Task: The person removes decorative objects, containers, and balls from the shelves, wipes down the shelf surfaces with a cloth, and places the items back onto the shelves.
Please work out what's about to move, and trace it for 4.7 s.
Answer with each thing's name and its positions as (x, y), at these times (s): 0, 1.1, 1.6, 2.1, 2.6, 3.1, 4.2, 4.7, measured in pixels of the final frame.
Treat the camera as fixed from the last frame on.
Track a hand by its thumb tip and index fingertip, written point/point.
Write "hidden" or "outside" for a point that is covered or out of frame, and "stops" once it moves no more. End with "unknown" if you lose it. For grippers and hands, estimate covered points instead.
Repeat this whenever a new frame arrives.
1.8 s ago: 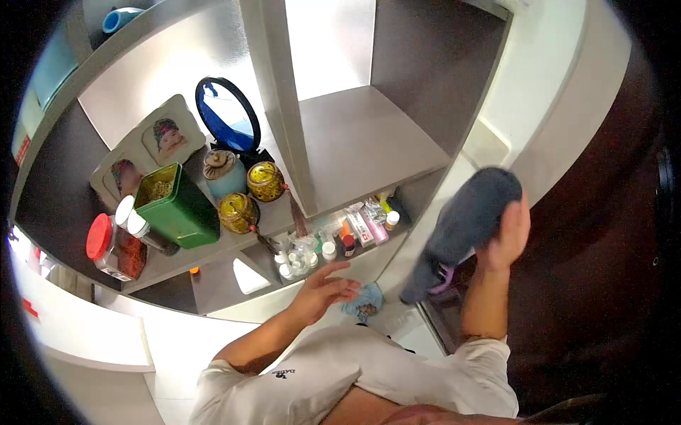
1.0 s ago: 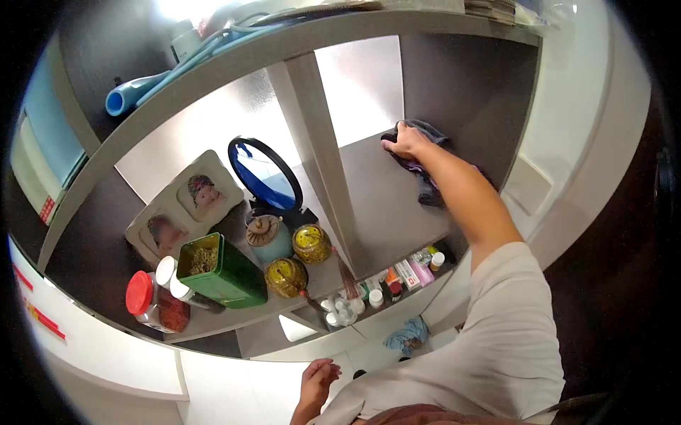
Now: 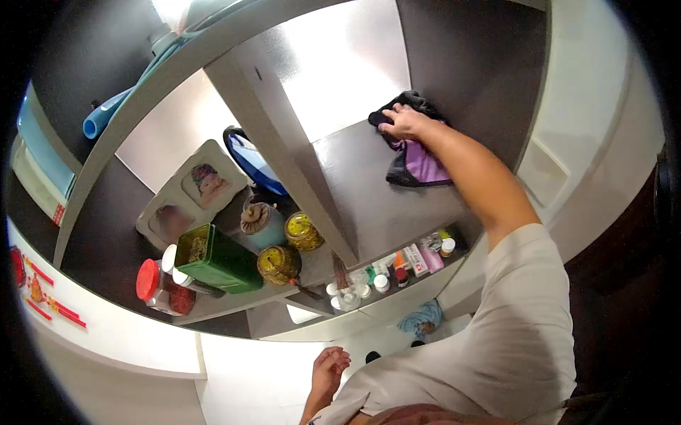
dark gray and purple cloth: (415, 152) (372, 174) (373, 173) (373, 172) (428, 212) (422, 220) (437, 211) (389, 184)
left hand: (335, 354)/(339, 350) (330, 357)/(334, 354) (342, 349)/(346, 346) (348, 351)/(351, 348) (357, 346)/(361, 342) (360, 349)/(364, 346) (357, 350)/(360, 346) (336, 362)/(341, 358)
right hand: (375, 130)/(380, 113) (339, 161)/(338, 156) (340, 157)/(339, 153) (328, 151)/(321, 140) (389, 238)/(367, 219) (371, 249)/(374, 226) (413, 194)/(415, 175) (341, 159)/(332, 147)

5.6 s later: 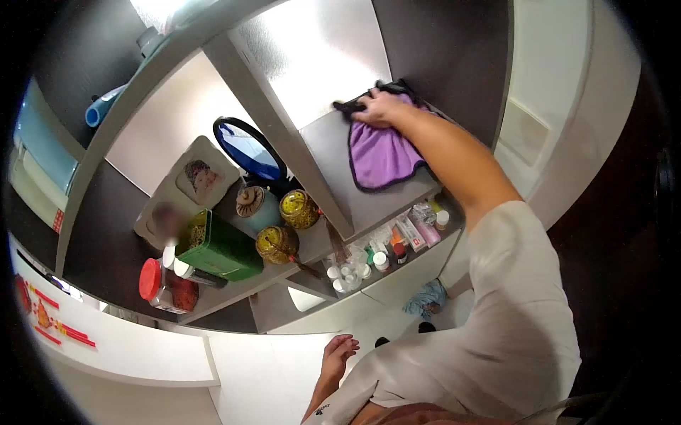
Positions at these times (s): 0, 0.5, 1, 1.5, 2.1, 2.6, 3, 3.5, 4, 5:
dark gray and purple cloth: (381, 147) (401, 150) (467, 131) (408, 67) (472, 111) (491, 127) (469, 71) (425, 61) (413, 53) (399, 118)
left hand: (348, 343)/(350, 338) (348, 346)/(351, 341) (353, 338)/(356, 333) (341, 349)/(343, 345) (345, 327)/(348, 323) (337, 334)/(341, 330) (339, 336)/(343, 335) (337, 344)/(339, 340) stops
right hand: (355, 119)/(359, 100) (394, 110)/(408, 99) (450, 137)/(452, 129) (397, 85)/(399, 82) (453, 69)/(443, 49) (468, 89)/(460, 68) (435, 28)/(435, 12) (381, 15)/(379, 5) (377, 6)/outside (376, 109)/(376, 100)

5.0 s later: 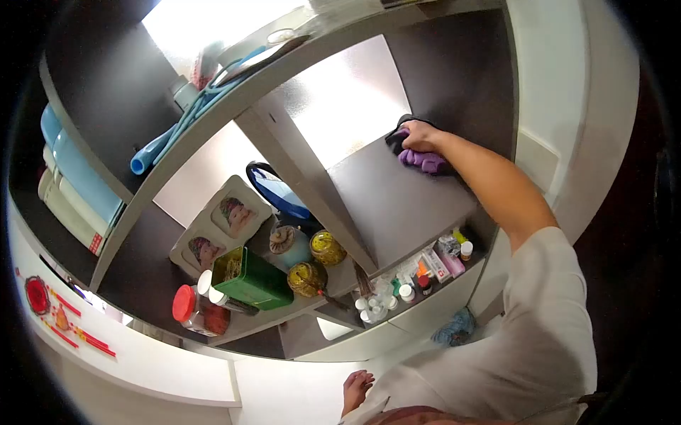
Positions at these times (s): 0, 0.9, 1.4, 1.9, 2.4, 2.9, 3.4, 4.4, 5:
dark gray and purple cloth: (420, 155) (309, 147) (311, 152) (341, 184) (306, 143) (333, 176) (328, 166) (342, 212) (358, 247)
left hand: (363, 374)/(365, 371) (365, 392)/(366, 391) (369, 372)/(370, 370) (371, 388)/(373, 385) (368, 383)/(370, 380) (367, 385)/(368, 383) (366, 394)/(368, 392) (366, 372)/(367, 369) (369, 386)/(370, 383)
right hand: (398, 148)/(398, 138) (281, 95)/(266, 101) (304, 191)/(275, 157) (296, 125)/(280, 128) (300, 181)/(287, 180) (281, 105)/(265, 111) (279, 101)/(278, 87) (323, 230)/(309, 184) (360, 262)/(339, 248)

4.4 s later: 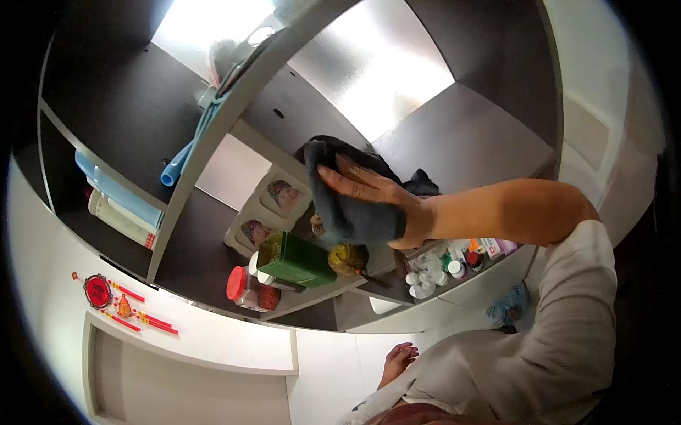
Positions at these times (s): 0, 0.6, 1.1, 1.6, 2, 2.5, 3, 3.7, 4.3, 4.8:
dark gray and purple cloth: (356, 202) (388, 231) (400, 198) (393, 176) (375, 160) (374, 171) (368, 165) (393, 172) (444, 270) (441, 296)
left hand: (408, 349)/(411, 346) (410, 363)/(412, 360) (407, 362)/(410, 358) (400, 362)/(404, 359) (406, 359)/(410, 356) (410, 350)/(414, 347) (414, 346)/(418, 345) (411, 343)/(413, 341) (424, 341)/(427, 337) (414, 354)/(442, 303)
right hand: (343, 219)/(312, 180) (392, 246)/(367, 233) (376, 170)/(381, 177) (346, 115)/(337, 134) (335, 105)/(330, 122) (333, 115)/(317, 123) (329, 127)/(323, 135) (348, 123)/(355, 139) (389, 211)/(405, 231) (466, 247)/(442, 253)

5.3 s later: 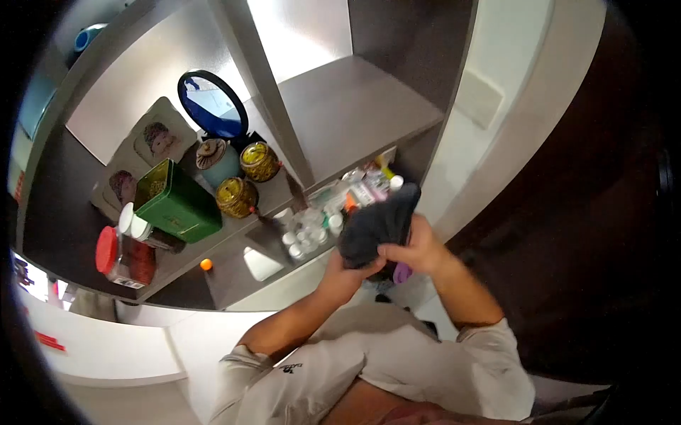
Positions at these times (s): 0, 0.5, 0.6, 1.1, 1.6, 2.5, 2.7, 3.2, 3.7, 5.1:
dark gray and purple cloth: (378, 228) (405, 238) (421, 203) (400, 17) (456, 102) (380, 31) outside (410, 85) (453, 242) (229, 283)
left hand: (380, 265)/(374, 235) (381, 242)/(365, 224) (362, 252)/(344, 235) (329, 304)/(322, 298) (319, 313)/(313, 309) (324, 304)/(316, 299) (322, 312)/(315, 308) (320, 320)/(314, 317) (332, 302)/(326, 297) (223, 286)/(217, 280)
right hand: (385, 247)/(377, 218) (406, 245)/(408, 220) (423, 206)/(431, 181) (397, 23)/(384, 14) (435, 67)/(424, 71) (413, 38)/(374, 14) (380, 4)/outside (405, 94)/(409, 95) (466, 229)/(453, 220) (262, 317)/(259, 304)

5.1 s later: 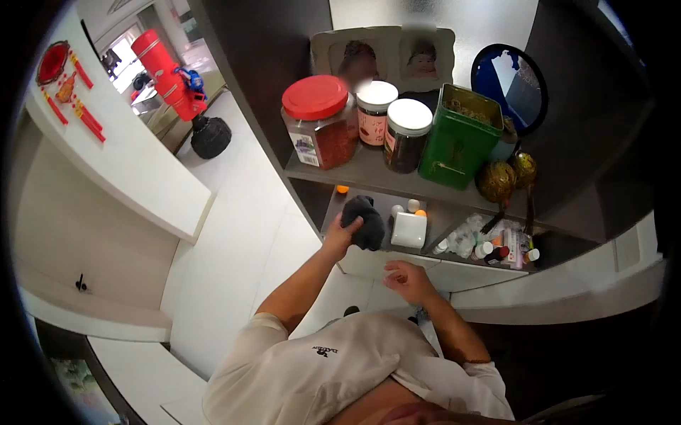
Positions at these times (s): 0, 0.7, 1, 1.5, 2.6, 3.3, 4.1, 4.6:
clear jar with red lid: (320, 123) (320, 123) (315, 124) (394, 245) (556, 123) hidden hidden (564, 125)
green rectangular tin: (460, 138) (460, 138) (460, 138) (460, 138) (460, 138) (460, 138) (610, 268) (592, 145)
left hand: (362, 223)/(353, 211) (334, 273)/(327, 254) (312, 293)/(303, 279) (316, 297)/(309, 283) (362, 317)/(354, 313) (329, 333)/(324, 333) (327, 325)/(322, 322) (345, 317)/(340, 314)
right hand: (386, 280)/(388, 266) (312, 151)/(324, 80) (305, 137)/(311, 70) (376, 318)/(446, 153) (556, 130)/(554, 85) (622, 180)/(631, 167) (620, 288)/(651, 208) (596, 132)/(617, 126)

